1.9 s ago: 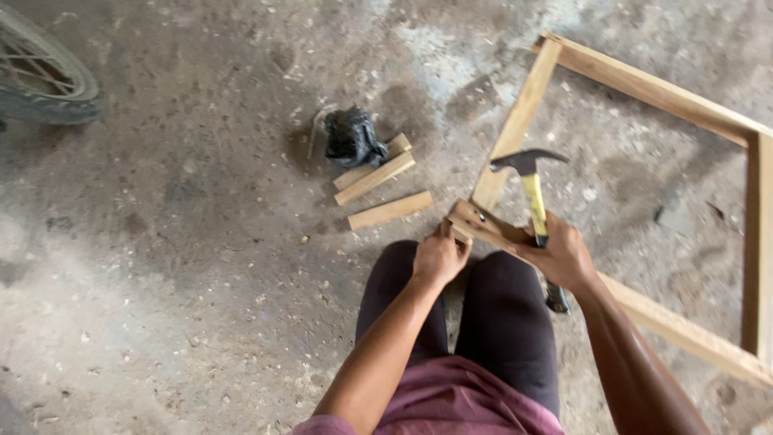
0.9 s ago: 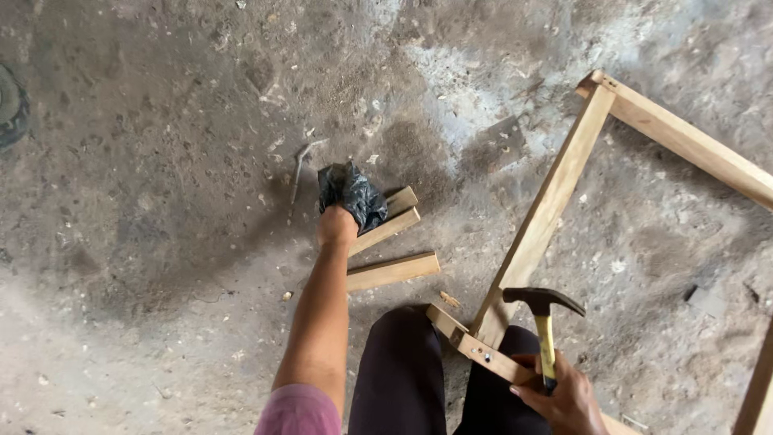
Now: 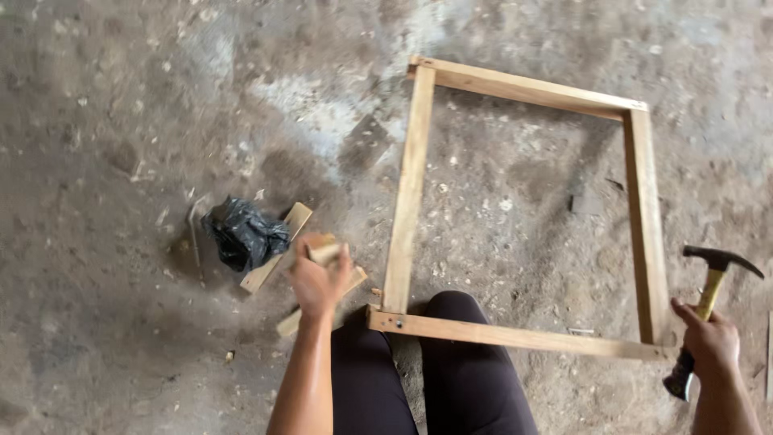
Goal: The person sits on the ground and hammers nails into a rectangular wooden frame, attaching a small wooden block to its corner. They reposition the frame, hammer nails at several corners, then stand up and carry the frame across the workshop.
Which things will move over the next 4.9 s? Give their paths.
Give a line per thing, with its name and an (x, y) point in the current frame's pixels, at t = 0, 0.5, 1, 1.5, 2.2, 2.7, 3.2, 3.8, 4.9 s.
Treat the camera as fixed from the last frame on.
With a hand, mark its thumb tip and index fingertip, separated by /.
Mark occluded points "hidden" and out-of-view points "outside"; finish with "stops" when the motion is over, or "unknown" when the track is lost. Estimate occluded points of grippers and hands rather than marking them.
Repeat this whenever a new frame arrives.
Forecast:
rectangular wooden frame: (529, 211) (504, 213) (495, 205) (470, 203) (485, 192) (490, 136) (475, 150) (456, 152) (461, 173)
yellow-handled claw hammer: (704, 308) (662, 325) (609, 359) (559, 368) (620, 352) (635, 308) (568, 308) (544, 314) (526, 316)
short wooden block: (321, 255) (369, 262) (354, 182) (328, 360) (426, 308) (422, 251) (426, 316) hidden hidden
left hand: (342, 244)/(323, 237) (397, 262)/(391, 247) (387, 182)/(384, 154) (364, 331)/(315, 345) (414, 263)/(400, 243) (424, 209)/(410, 187) (445, 315)/(417, 296) (493, 335)/(469, 314) (480, 343)/(460, 308)
right hand: (666, 294)/(675, 308) (636, 319)/(637, 325) (587, 347)/(588, 354) (541, 361)/(536, 351) (584, 353)/(600, 352) (596, 301)/(615, 303) (543, 303)/(557, 299) (518, 312)/(521, 303) (509, 313)/(504, 307)

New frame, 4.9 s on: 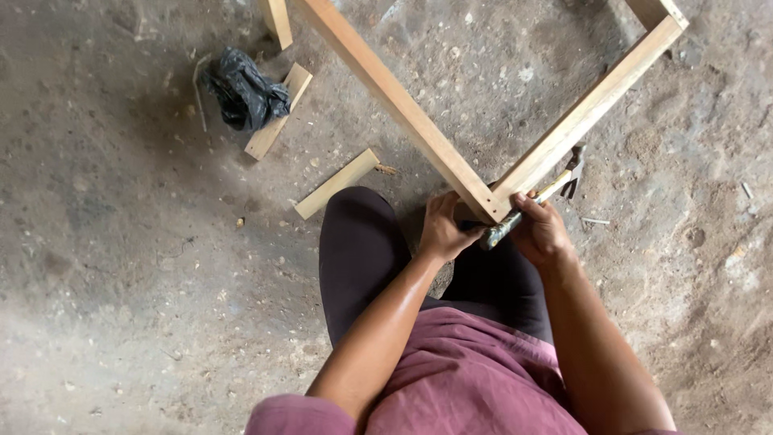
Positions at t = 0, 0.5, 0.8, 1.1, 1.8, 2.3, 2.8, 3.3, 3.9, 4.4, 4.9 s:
rectangular wooden frame: (483, 42) (484, 46) (487, 45) (486, 44) (487, 35) (487, 46) (490, 46) (491, 48) (492, 45) (496, 54) (496, 58)
yellow-handled claw hammer: (539, 198) (532, 199) (532, 198) (534, 197) (541, 192) (538, 193) (549, 187) (548, 189) (552, 192) (559, 198) (552, 199)
left hand: (485, 227)/(468, 190) (490, 221)/(463, 201) (488, 220)/(467, 205) (488, 220)/(471, 201) (487, 220)/(473, 197) (486, 220)/(471, 196) (492, 216)/(475, 198) (500, 217)/(479, 198) (487, 220)/(496, 197) (491, 235)/(499, 218) (488, 237)/(499, 219)
right hand: (519, 194)/(516, 190) (514, 199)/(512, 200) (514, 199)/(511, 200) (514, 200)/(512, 201) (521, 194)/(513, 194) (520, 196)/(511, 194) (528, 190)/(523, 189) (530, 192)/(522, 188) (533, 196)/(526, 192) (538, 204)/(529, 199) (532, 205)/(526, 196)

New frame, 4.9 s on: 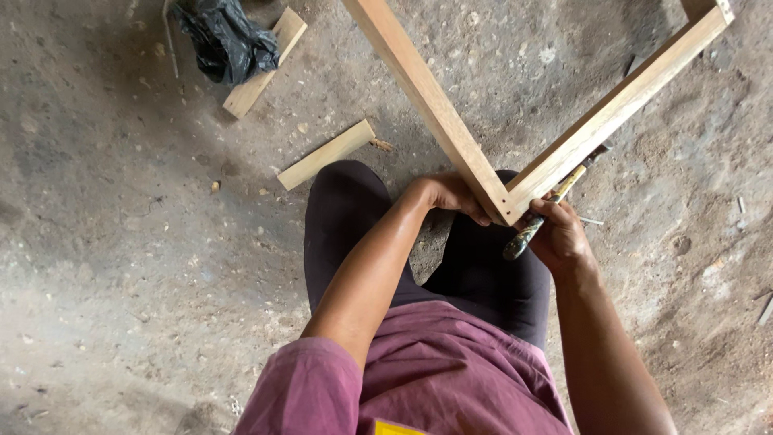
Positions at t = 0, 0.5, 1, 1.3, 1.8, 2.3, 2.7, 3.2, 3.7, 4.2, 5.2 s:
rectangular wooden frame: (522, 30) (521, 29) (524, 32) (516, 29) (505, 10) outside outside outside outside outside outside
yellow-handled claw hammer: (557, 197) (557, 199) (554, 199) (548, 203) (540, 209) (518, 199) (612, 169) (617, 122) (613, 185) (604, 184) (526, 130)
short wooden block: hidden hidden hidden hidden (445, 196) (447, 189) (449, 184) (452, 176) (446, 147) (437, 124) (440, 131)
left hand: (484, 228)/(497, 209) (482, 228)/(493, 206) (485, 228)/(496, 210) (480, 226)/(494, 209) (493, 197)/(464, 182) (480, 196)/(477, 192) (466, 200)/(459, 188) (468, 209)/(460, 188) (481, 175)/(471, 151) (474, 156)/(466, 135) (479, 165)/(476, 136)
right hand: (536, 201)/(529, 190) (536, 202)/(530, 192) (533, 204)/(525, 196) (529, 204)/(525, 198) (520, 202)/(519, 196) (497, 196)/(497, 188) (612, 141)/(605, 152) (602, 97)/(609, 94) (627, 158)/(627, 138) (609, 158)/(594, 152) (493, 164)/(505, 160)

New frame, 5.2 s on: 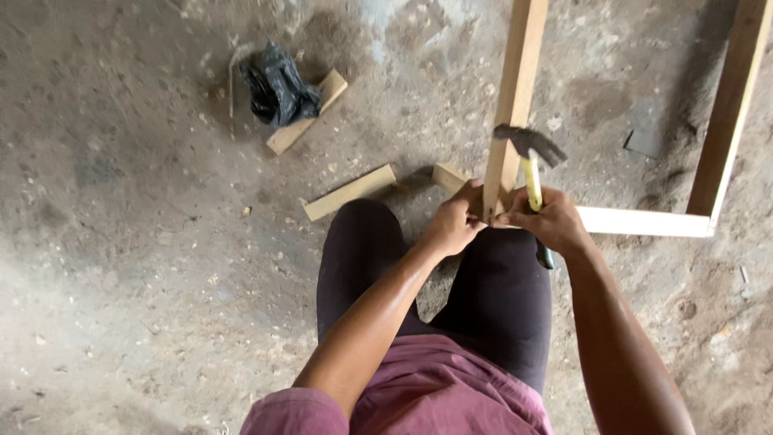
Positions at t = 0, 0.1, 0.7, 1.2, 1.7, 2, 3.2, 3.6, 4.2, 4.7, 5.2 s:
rectangular wooden frame: (622, 85) (619, 84) (609, 93) (615, 98) (613, 105) (615, 106) (614, 106) (619, 106) (618, 109) (617, 107) (618, 102)
short wooden block: (458, 185) (457, 185) (452, 196) (455, 198) stops
left hand: (492, 218)/(489, 192) (491, 219)/(488, 189) (485, 224)/(481, 189) (488, 228)/(485, 196) (485, 231)/(483, 200) (485, 232)/(481, 201) (483, 231)/(482, 201) (480, 231)/(478, 204) (482, 233)/(478, 202) (482, 233)/(477, 202) (483, 251)/(469, 203)
right hand: (504, 219)/(516, 216) (506, 220)/(520, 218) (513, 217)/(534, 216) (515, 222)/(523, 218) (515, 224)/(535, 225) (512, 226)/(525, 224) (513, 226)/(528, 224) (510, 225)/(533, 223) (509, 227)/(532, 225) (507, 228)/(529, 225) (505, 225)/(521, 220)

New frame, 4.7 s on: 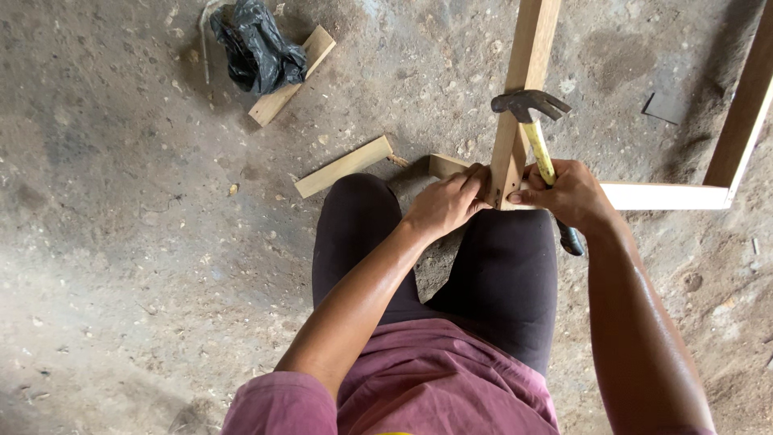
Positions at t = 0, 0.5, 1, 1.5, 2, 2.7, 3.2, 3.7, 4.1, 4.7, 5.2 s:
rectangular wooden frame: (646, 60) (648, 55) (652, 52) (649, 54) (645, 59) (647, 58) (645, 60) (645, 58) (647, 58) (648, 21) (667, 34)
yellow-handled claw hammer: (543, 162) (540, 161) (535, 163) (534, 162) (533, 162) (534, 162) (536, 163) (539, 162) (539, 162) (545, 166) (558, 193)
left hand: (485, 206)/(481, 172) (486, 225)/(472, 174) (503, 240)/(476, 182) (502, 236)/(476, 184) (498, 211)/(476, 168) (490, 192)/(473, 160) (500, 205)/(484, 162) (489, 208)/(480, 174) (490, 207)/(484, 172) (273, 73)/(262, 60) (274, 78)/(271, 93)
right hand: (513, 200)/(537, 197) (512, 198)/(529, 192) (509, 198)/(533, 193) (507, 199)/(529, 196) (507, 196)/(531, 196) (507, 200)/(535, 199) (510, 201)/(529, 195) (512, 198)/(531, 192) (512, 201)/(536, 195) (525, 193)/(530, 184) (529, 221)/(541, 205)

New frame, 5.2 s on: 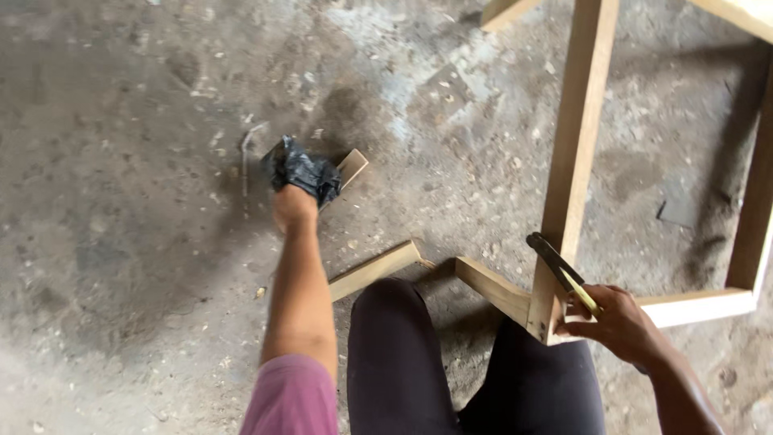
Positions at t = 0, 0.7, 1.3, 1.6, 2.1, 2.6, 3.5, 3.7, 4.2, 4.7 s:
rectangular wooden frame: (670, 163) (668, 186) (664, 198) (664, 196) (657, 209) (656, 212) (653, 211) (656, 210) (668, 208) (671, 213)
yellow-handled claw hammer: (585, 298) (563, 299) (540, 274) (537, 276) (531, 271) (525, 272) (524, 271) (527, 271) (554, 282) (562, 359)
metal nail: hidden (265, 215) (285, 235) (287, 231) (518, 306) (540, 309) (528, 292) (520, 283) (511, 290) (517, 295)
left hand: (303, 182)/(298, 193) (260, 206)/(254, 200) (282, 217)/(274, 211) (293, 223)/(275, 213) (524, 313)/(525, 299) (538, 319)/(541, 311) (517, 343)/(526, 300) (492, 337)/(520, 300) (497, 319)/(515, 296) (505, 313)/(517, 293)
right hand: (559, 327)/(568, 309) (548, 327)/(543, 314) (526, 304)/(527, 292) (528, 306)/(527, 292) (524, 303)/(518, 279) (519, 300)/(511, 278) (519, 296)/(510, 275) (520, 294)/(512, 275) (543, 296)/(549, 287) (562, 383)/(563, 368)

